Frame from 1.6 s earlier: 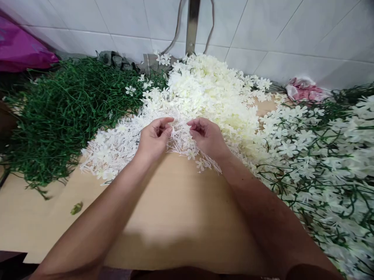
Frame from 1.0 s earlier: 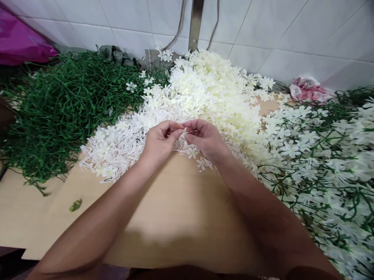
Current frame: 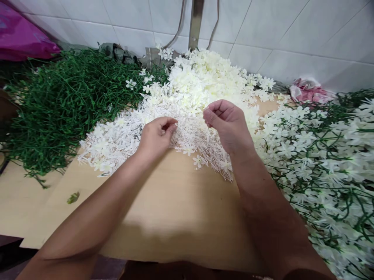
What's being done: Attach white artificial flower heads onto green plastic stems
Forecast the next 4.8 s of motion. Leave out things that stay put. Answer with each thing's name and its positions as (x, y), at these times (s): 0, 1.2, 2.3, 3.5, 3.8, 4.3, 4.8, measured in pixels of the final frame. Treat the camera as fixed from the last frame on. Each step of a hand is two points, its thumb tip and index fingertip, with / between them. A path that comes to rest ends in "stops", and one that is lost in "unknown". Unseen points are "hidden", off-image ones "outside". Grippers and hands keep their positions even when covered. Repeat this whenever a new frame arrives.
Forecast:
white flower head: hidden (178, 128) (180, 128) (185, 127) (181, 129) (182, 129) (171, 148)
white plastic stamen: (205, 117) (182, 127) (182, 127) hidden hidden hidden hidden
left hand: (175, 127)/(177, 125) (177, 130)/(178, 125) (178, 132)/(178, 125) (184, 129)/(179, 126) (186, 130)/(179, 130) (155, 121)/(158, 120) (123, 111)/(127, 112)
right hand: (200, 108)/(206, 114) (184, 127)/(185, 131) (187, 128)/(186, 133) (185, 125)/(190, 125) (180, 128)/(186, 126) (177, 130)/(184, 130) (167, 150)/(173, 148)

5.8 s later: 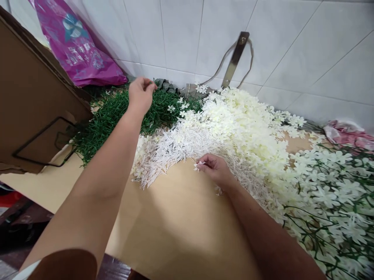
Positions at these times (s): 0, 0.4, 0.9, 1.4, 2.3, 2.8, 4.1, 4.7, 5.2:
white flower head: (197, 166) (209, 157) (200, 165) (198, 166) (194, 170) (196, 171) (215, 177) (216, 199) (216, 199)
forked green plastic stem: (151, 87) (186, 158) (176, 180) (175, 180) (178, 181) (180, 181) (188, 172) (192, 200) (193, 200)
left hand: (157, 85)/(156, 86) (195, 145)/(189, 149) (195, 166)/(192, 172) (193, 168)/(191, 173) (192, 168)/(189, 174) (193, 168)/(187, 177) (185, 163)/(187, 169) (196, 179)/(199, 180) (201, 147)/(201, 144)
right hand: (195, 166)/(200, 167) (210, 158)/(210, 157) (198, 165)/(200, 166) (195, 167)/(200, 167) (189, 171)/(198, 170) (191, 172)/(199, 170) (218, 178)/(215, 173) (193, 144)/(192, 144) (199, 148)/(202, 142)

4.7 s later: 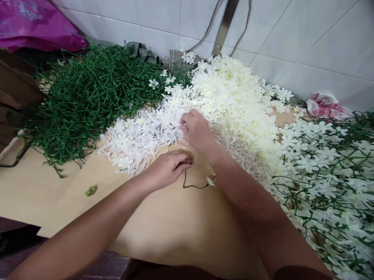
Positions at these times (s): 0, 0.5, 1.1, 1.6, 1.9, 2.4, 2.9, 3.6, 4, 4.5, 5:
white plastic stamen: hidden (195, 124) (199, 122) (193, 123) (194, 122) (183, 139) (191, 127) (189, 130) (193, 129) (199, 127) (259, 97)
left hand: (189, 163)/(193, 163) (193, 127)/(192, 124) (171, 115)/(170, 111) (192, 121)/(189, 121) (191, 122)/(188, 123) (187, 116)/(180, 120) (199, 120)/(187, 132) (189, 125)/(185, 132) (178, 114)/(176, 122) (201, 122)/(200, 119) (203, 100)/(204, 102)
right hand: (183, 125)/(182, 126) (191, 128)/(194, 122) (197, 127)/(198, 121) (193, 125)/(197, 129) (196, 122)/(198, 128) (189, 134)/(193, 145) (194, 131)/(195, 137) (192, 135)/(198, 140) (184, 146)/(187, 151) (197, 131)/(199, 133) (254, 101)/(254, 105)

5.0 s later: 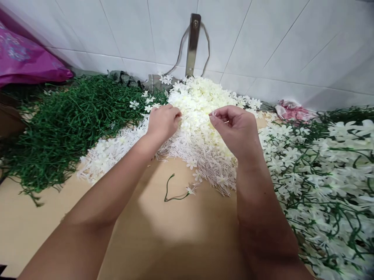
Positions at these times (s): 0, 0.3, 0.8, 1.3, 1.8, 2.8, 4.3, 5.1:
white flower head: (191, 191) (191, 191) (191, 191) (191, 191) (191, 191) (191, 191) (155, 179) (164, 172)
white flower head: hidden (168, 112) (166, 140) (166, 143) (164, 144) (165, 148) (162, 157) (164, 155)
forked green plastic stem: (168, 198) (168, 198) (168, 198) (168, 198) (168, 198) (168, 198) (144, 174) (146, 171)
white plastic stamen: (213, 114) (192, 122) (171, 138) hidden hidden hidden hidden hidden
left hand: (177, 118)/(179, 118) (164, 114)/(164, 112) (170, 142)/(164, 139) (167, 144)/(163, 141) (166, 145)/(161, 140) (168, 151)/(162, 153) (163, 158)/(159, 160) (165, 156)/(162, 161)
right hand: (210, 118)/(211, 121) (189, 124)/(191, 124) (170, 138)/(171, 139) (168, 142)/(169, 144) (166, 143)/(169, 145) (162, 146)/(170, 145) (158, 160)/(167, 157) (159, 157)/(166, 155)

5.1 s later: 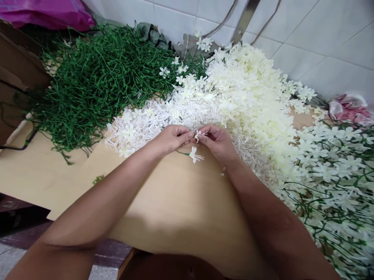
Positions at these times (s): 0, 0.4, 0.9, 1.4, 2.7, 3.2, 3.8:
white flower head: (195, 155) (190, 147) (191, 164) hidden hidden hidden hidden
white flower head: (198, 136) (197, 136) (193, 142) hidden hidden hidden hidden
forked green plastic stem: (180, 150) (180, 149) (176, 158) hidden hidden hidden hidden
left hand: (198, 137)/(193, 142) (198, 136)/(191, 144) (200, 142)/(186, 148) (202, 134)/(196, 146) (196, 139)/(196, 147) (191, 118)/(194, 122) (185, 116)/(187, 121)
right hand: (196, 137)/(199, 136) (195, 139)/(200, 138) (188, 146)/(197, 143) unknown

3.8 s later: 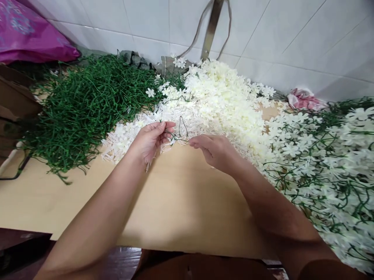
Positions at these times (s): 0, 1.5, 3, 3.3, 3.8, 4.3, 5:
green plastic stem: (180, 141) (184, 170) (178, 159) (174, 157) (176, 162) (168, 159) (168, 158)
white plastic stamen: hidden hidden (185, 138) (191, 134) (187, 138) (216, 115) (217, 115)
left hand: (171, 122)/(174, 126) (190, 153)/(194, 158) (177, 137)/(177, 142) (177, 135)/(179, 139) (182, 140)/(184, 144) (165, 127)/(167, 123) (185, 118)/(186, 115)
right hand: (202, 146)/(189, 146) (195, 116)/(184, 113) (188, 131)/(192, 135) (192, 131)/(193, 135) (189, 138)/(192, 141) (217, 118)/(219, 122) (218, 117)/(220, 121)

